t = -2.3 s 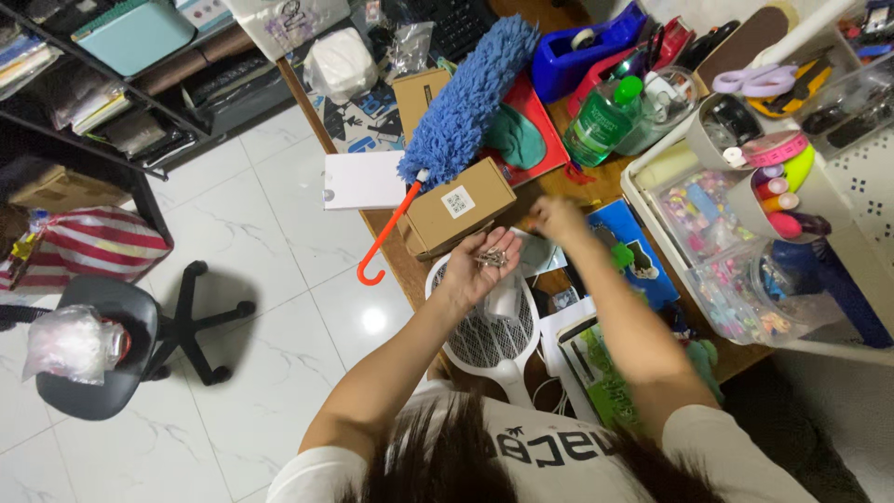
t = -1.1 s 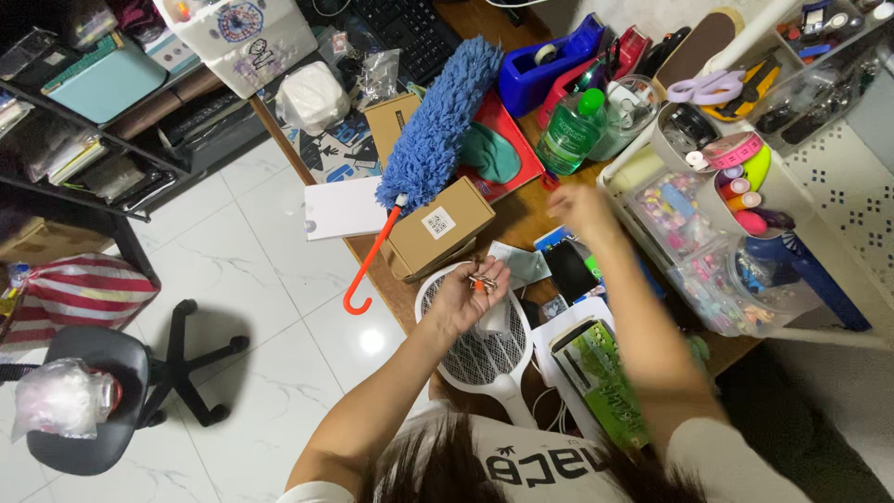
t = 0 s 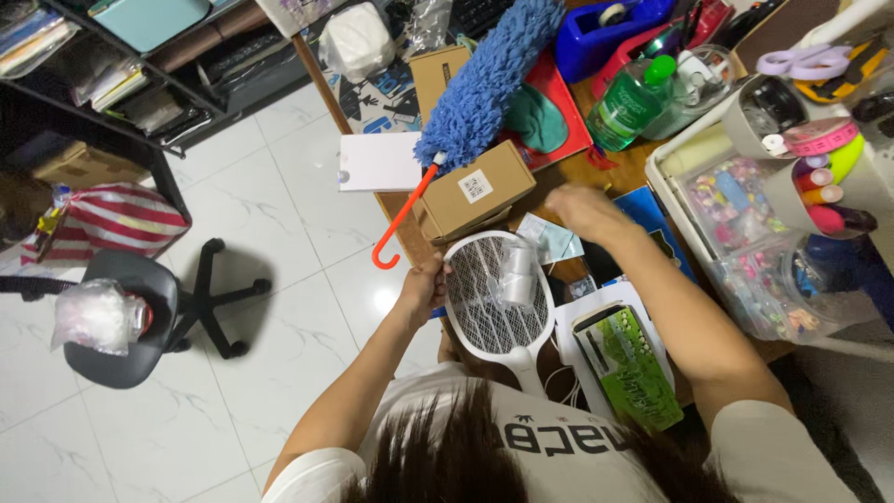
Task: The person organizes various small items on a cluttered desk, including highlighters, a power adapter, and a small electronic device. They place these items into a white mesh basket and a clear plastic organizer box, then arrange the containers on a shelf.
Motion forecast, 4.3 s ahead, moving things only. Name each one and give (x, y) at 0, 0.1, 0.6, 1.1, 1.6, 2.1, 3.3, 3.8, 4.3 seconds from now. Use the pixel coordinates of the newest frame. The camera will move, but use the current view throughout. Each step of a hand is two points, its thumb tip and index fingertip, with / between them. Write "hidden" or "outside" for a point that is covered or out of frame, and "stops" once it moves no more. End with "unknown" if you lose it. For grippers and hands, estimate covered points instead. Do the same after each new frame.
bunch of small metal clips: hidden hidden (418, 286) (538, 256) (611, 218) outside hidden hidden hidden
left hand: (438, 254)/(444, 272) (428, 258)/(434, 276) (414, 253)/(422, 268) (535, 222)/(549, 236) (601, 182)/(625, 183) outside (557, 174)/(568, 161) (557, 224)/(559, 214) (620, 188)/(607, 178)
right hand: (557, 208)/(551, 207) (538, 220)/(535, 218) (514, 229)/(510, 224) (712, 248)/(712, 224) outside outside (670, 267)/(671, 261) (633, 215)/(640, 213) outside

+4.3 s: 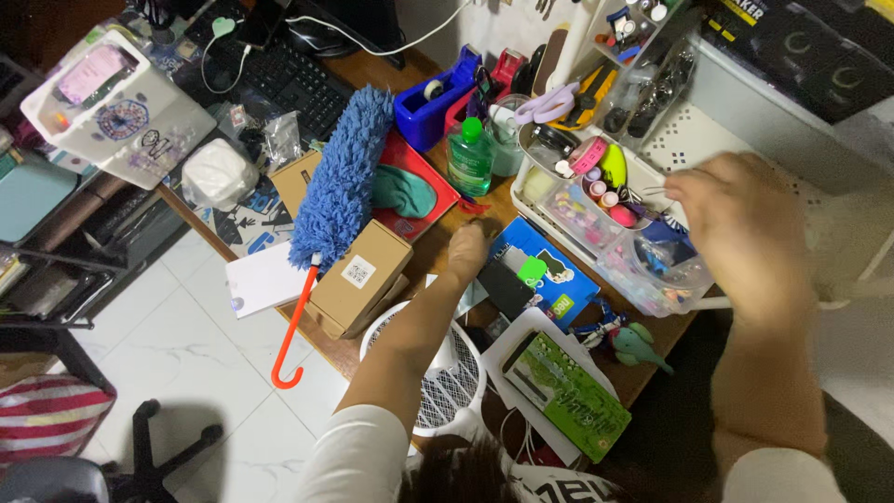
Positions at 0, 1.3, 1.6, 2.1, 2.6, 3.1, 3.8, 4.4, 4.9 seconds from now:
small yellow stick: hidden (406, 257) (413, 258) (438, 235) hidden hidden (428, 258) hidden hidden
flat black square case: (504, 288) (504, 288) (504, 288) (504, 288) (504, 288) (504, 288) (504, 288) (483, 287) (434, 289)
left hand: (494, 237)/(481, 232) (399, 260)/(409, 251) (408, 261)/(416, 252) (436, 249)/(435, 234) (437, 259)/(438, 244) (421, 319)/(421, 307) (453, 280)/(461, 270) (442, 262)/(438, 251) (445, 279)/(432, 263)
right hand: (672, 190)/(668, 180) (510, 228)/(513, 219) (497, 216)/(507, 205) (487, 207)/(493, 192) (498, 227)/(499, 226) (640, 174)/(631, 170) (665, 199)/(662, 174) (483, 314)/(504, 274) (470, 304)/(483, 268)

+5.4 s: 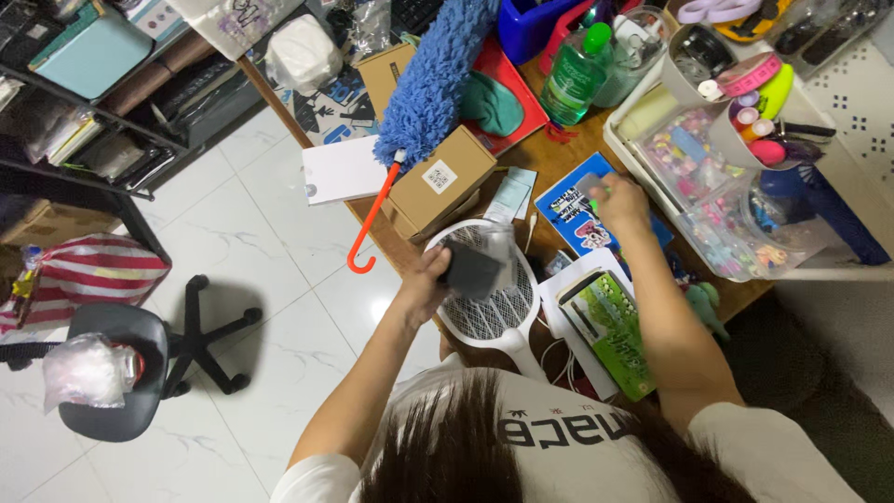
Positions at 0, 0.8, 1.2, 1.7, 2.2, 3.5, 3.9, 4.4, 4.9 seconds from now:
flat black square case: (471, 270) (451, 283) (444, 260) (472, 226) stops
round clear plastic container: (782, 204) (782, 204) (782, 204) (782, 204) (782, 204) (782, 204) (782, 204) (782, 231) (518, 296)
dark blue handheld fan: (824, 204) (824, 204) (824, 204) (824, 204) (824, 204) (824, 204) (824, 204) (827, 224) (543, 289)
left hand: (446, 252)/(455, 248) (429, 268)/(440, 267) (414, 259)/(421, 256) (442, 286)/(436, 262) (362, 220)/(359, 204) (260, 151)/(278, 158) (294, 214)/(309, 218) (407, 273)/(413, 269) (459, 298)/(460, 289)
right hand: (585, 195)/(596, 187) (544, 216)/(549, 208) (525, 223)/(519, 218) (499, 197)/(490, 188) (473, 149)/(461, 132) (518, 153)/(524, 141) (713, 197)/(698, 200) (800, 254)/(812, 256) (570, 299)/(578, 263)

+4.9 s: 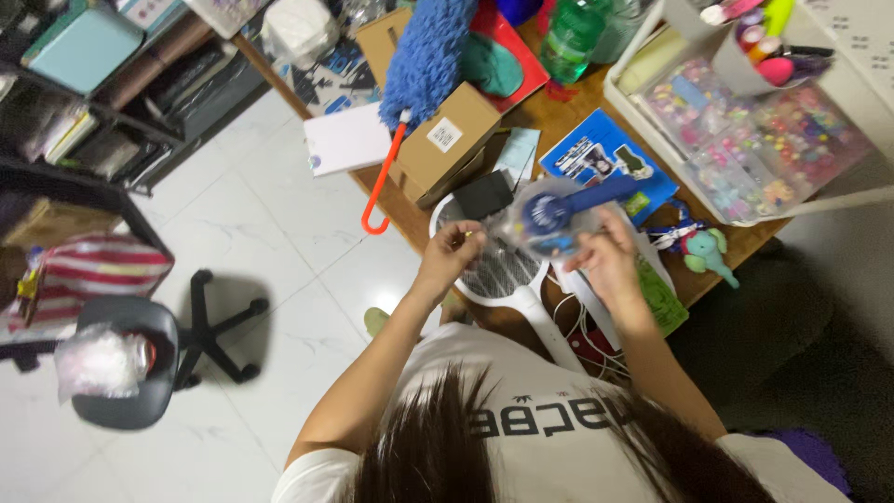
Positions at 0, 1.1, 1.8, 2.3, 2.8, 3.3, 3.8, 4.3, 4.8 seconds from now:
round clear plastic container: (542, 224) (502, 268) (499, 264) (495, 259) (492, 257) (488, 247) (491, 255) (491, 257) (453, 264)
dark blue handheld fan: (570, 207) (519, 236) (595, 172) stops
left hand: (480, 237)/(480, 231) (460, 265)/(463, 268) (464, 264)/(467, 279) (459, 261)/(489, 286) (462, 257)/(473, 280) (482, 280)/(489, 262) (472, 256)/(460, 250) (467, 257)/(455, 262) (416, 242)/(427, 230)
right hand: (590, 238)/(599, 203) (532, 247)/(539, 224) (515, 318)/(505, 284) (500, 293)/(490, 286) (502, 275)/(501, 262) (503, 267)/(506, 250) (496, 299)/(492, 282) (517, 276)/(517, 256) (469, 287)/(476, 224)

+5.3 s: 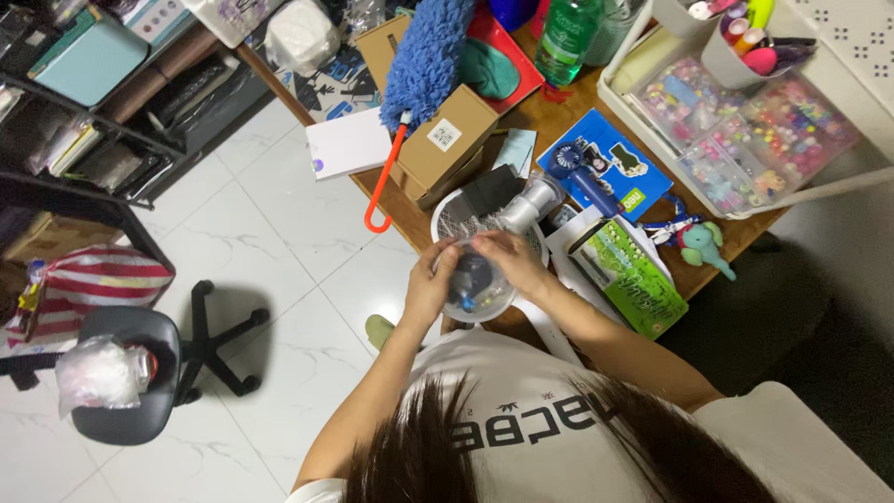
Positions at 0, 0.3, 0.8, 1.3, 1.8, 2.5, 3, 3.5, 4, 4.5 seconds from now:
round clear plastic container: (475, 281) (498, 262) (494, 263) (501, 266) stops
plastic box with blue lid: hidden hidden hidden (773, 127) (597, 183) (481, 240) (474, 218) (500, 193) hidden hidden
clear organizer box of colorful beads: (767, 147) (767, 147) (767, 147) (767, 147) (767, 147) (762, 146) (747, 155) (640, 182) (593, 177) (530, 185)
left hand: (453, 250)/(456, 243) (471, 239)/(465, 239) (475, 246)/(453, 223) (507, 219)/(500, 198) (538, 183)/(530, 162) (455, 261)/(433, 230) (450, 239)/(438, 213) (477, 206)/(463, 183) (578, 221)/(564, 190) (481, 266)/(482, 199)
right hand: (477, 243)/(469, 238) (593, 187)/(583, 191) (847, 89)/(817, 79) (763, 151)/(754, 147) (620, 220)/(618, 217) (768, 165)/(721, 164) (738, 182)/(716, 171) (683, 246)/(657, 216) (669, 253)/(649, 200) (603, 239)/(581, 193)

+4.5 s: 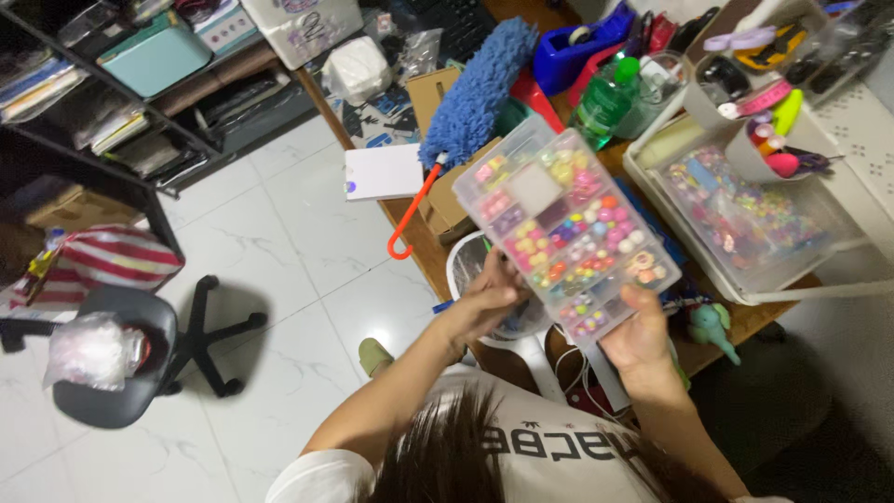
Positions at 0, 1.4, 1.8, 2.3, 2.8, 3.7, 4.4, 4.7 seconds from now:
clear organizer box of colorful beads: (566, 231) (309, 265) (313, 269) (353, 278) (338, 289) (471, 231) (452, 294) (475, 298)
blue duster with orange handle: (478, 95) (478, 79) (476, 83) (420, 140) (360, 179) (550, 94) stops
large clear compartment box: hidden hidden hidden hidden hidden hidden (830, 163) outside
left hand: (510, 298)/(517, 237) (345, 277)/(354, 260) (338, 270)/(345, 255) (357, 270)/(374, 263) (327, 277)/(364, 253) (429, 244)/(454, 221) (413, 288)/(426, 267) (425, 284)/(439, 265)
right hand: (629, 292)/(610, 246) (443, 158)/(454, 147) (524, 218)/(525, 164) (526, 230)/(513, 207) (508, 258)/(497, 233) (571, 244)/(524, 212) outside outside

